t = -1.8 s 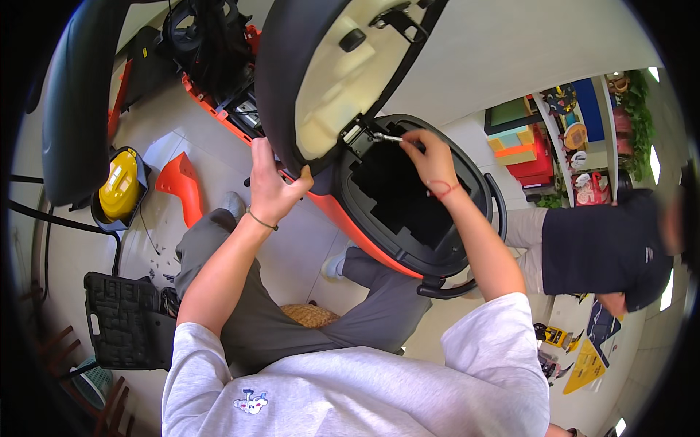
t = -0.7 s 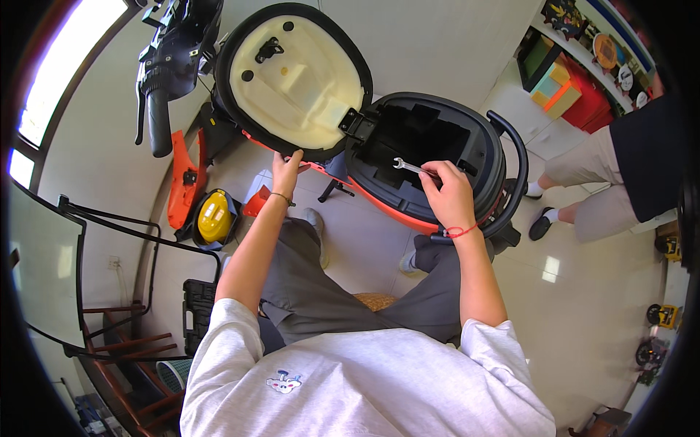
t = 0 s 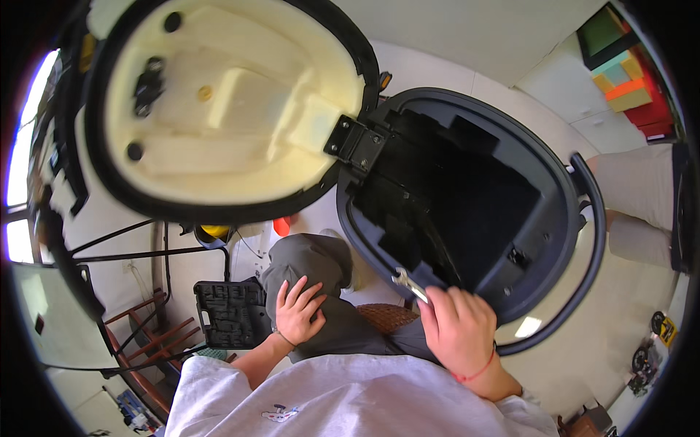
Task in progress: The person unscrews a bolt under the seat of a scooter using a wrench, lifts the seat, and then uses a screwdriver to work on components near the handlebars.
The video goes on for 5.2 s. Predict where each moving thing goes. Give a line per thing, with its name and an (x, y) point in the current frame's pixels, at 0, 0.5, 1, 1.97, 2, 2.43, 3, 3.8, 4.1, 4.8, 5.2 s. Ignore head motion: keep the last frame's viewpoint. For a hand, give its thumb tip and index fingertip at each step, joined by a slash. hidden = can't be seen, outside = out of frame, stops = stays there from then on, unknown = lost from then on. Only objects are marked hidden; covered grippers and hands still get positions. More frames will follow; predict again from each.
silver open-end wrench: (419, 292) (413, 289) (522, 239) (338, 129) (338, 130) (330, 132) (373, 131) (330, 136) (341, 136) (366, 134) (336, 125)
black scooter seat with cream underside: (227, 101) (227, 101) (227, 101) (227, 101) (227, 101) (227, 96) (243, 92) stops
left hand: (319, 313)/(323, 300) (303, 351)/(310, 334) (257, 370)/(264, 366) (290, 328)/(288, 312) (282, 317)/(276, 300) (227, 216)/(206, 196) (232, 206)/(213, 186) (233, 204)/(211, 183) (231, 204)/(210, 183) (235, 206)/(214, 185) (236, 206)/(215, 185)
right hand: (427, 304)/(434, 295) (426, 300)/(432, 293) (538, 259)/(528, 246) (351, 105)/(354, 110) (351, 105)/(353, 110) (343, 111)/(344, 117) (389, 119)/(385, 116) (345, 115)/(343, 117) (347, 124)/(342, 121) (386, 119)/(381, 116) (351, 100)/(353, 107)

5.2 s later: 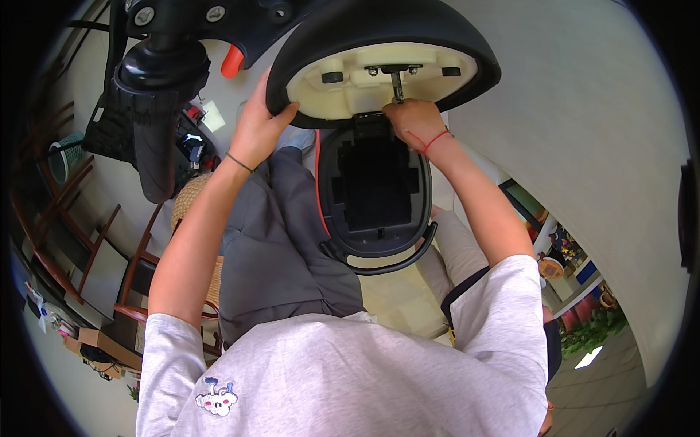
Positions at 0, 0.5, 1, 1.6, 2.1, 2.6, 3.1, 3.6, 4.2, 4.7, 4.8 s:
silver open-end wrench: (378, 113) (381, 121) (384, 128) (380, 112) (369, 111) (394, 127) (378, 112) (380, 112) (375, 135) (389, 123) (386, 119)
right hand: (400, 118)/(395, 116) (387, 114)/(383, 110) (396, 138)/(397, 135) (398, 116)/(397, 113) (388, 112)/(385, 110) (403, 136)/(403, 130) (397, 115)/(395, 114) (396, 114)/(397, 109) (383, 145)/(388, 147) (406, 133)/(406, 129) (401, 129)/(401, 127)

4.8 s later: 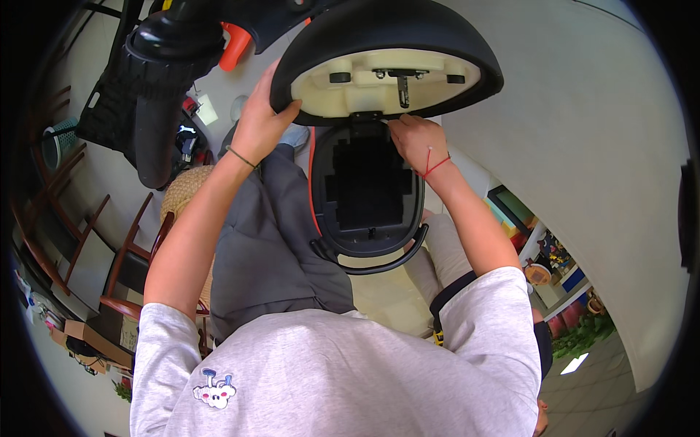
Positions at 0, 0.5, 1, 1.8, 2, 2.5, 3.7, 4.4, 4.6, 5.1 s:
silver open-end wrench: (383, 120) (374, 117) (391, 115) (374, 154) (361, 151) (358, 138) (351, 132) (355, 130) (375, 121) (354, 133)
black scooter seat with cream underside: (386, 63) (384, 65) (387, 66) (387, 66) (383, 75) (339, 67) (312, 51) stops
left hand: (296, 104)/(288, 64) (298, 109)/(296, 60) (293, 115)/(296, 60) (292, 112)/(291, 60) (285, 114)/(284, 70) (274, 111)/(274, 97) (260, 107)/(264, 80) stops
right hand: (397, 130)/(398, 128) (392, 128)/(393, 128) (402, 118)/(403, 115) (387, 166)/(382, 157) (368, 166)/(365, 158) (355, 153)/(354, 146) (349, 143)/(351, 139) (353, 136)/(351, 133) (371, 125)/(369, 121) (352, 145)/(350, 141)

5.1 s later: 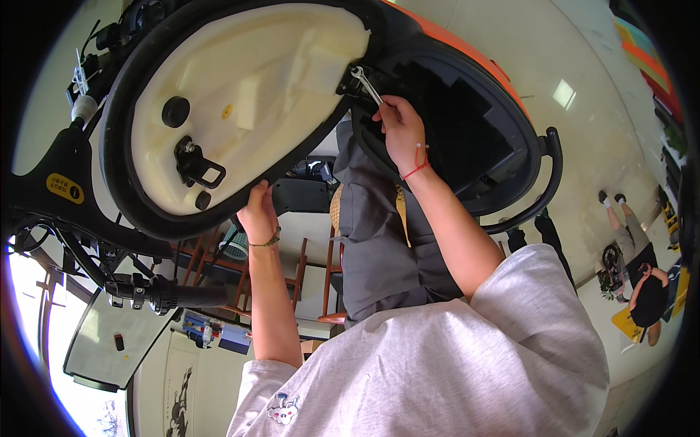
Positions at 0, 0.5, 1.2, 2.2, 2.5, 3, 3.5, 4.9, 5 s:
right hand: (382, 107)/(379, 102) (387, 103)/(384, 96) (377, 95)/(374, 97) (386, 99)/(387, 96) (385, 98)/(385, 94) (383, 96)/(381, 94) (375, 93)/(370, 101) (385, 94)/(387, 93) (382, 92)/(383, 94)

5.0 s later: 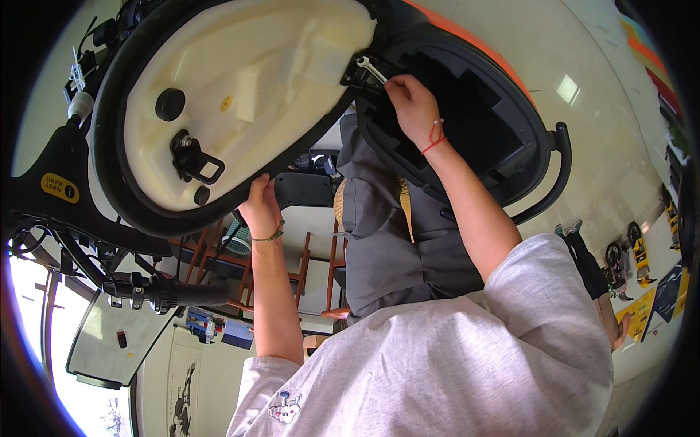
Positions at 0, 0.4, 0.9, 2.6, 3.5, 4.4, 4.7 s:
right hand: (386, 84)/(387, 86) (380, 84)/(386, 89) (384, 100)/(379, 105) (377, 79)/(385, 95) (378, 79)/(378, 88) (381, 74)/(380, 95) (373, 76)/(374, 93)

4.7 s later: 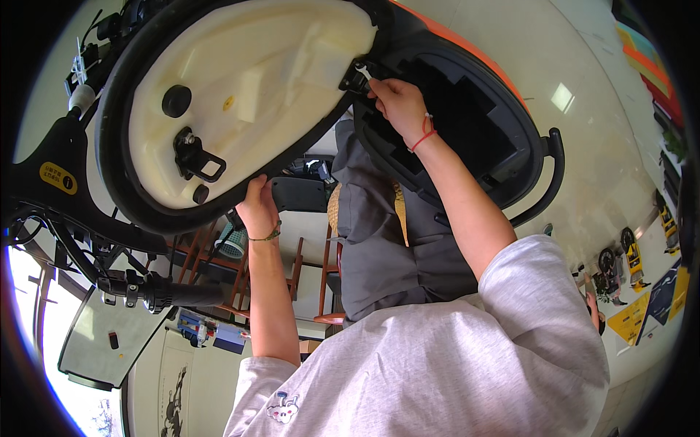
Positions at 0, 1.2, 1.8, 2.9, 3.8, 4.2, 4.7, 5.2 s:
silver open-end wrench: (369, 76) (370, 82) (372, 81) hidden (374, 78) (376, 77) (463, 125) (557, 199)
black scooter seat with cream underside: (242, 103) (237, 106) (239, 105) (241, 104) (244, 105) (244, 104) (253, 105) (416, 166)
left hand: (261, 177)/(241, 159) (260, 179)/(239, 159) (262, 179)/(239, 158) (262, 179)/(242, 158) (265, 179)/(244, 157) (265, 178)/(246, 159) (272, 182)/(260, 170) (352, 220)/(326, 206)

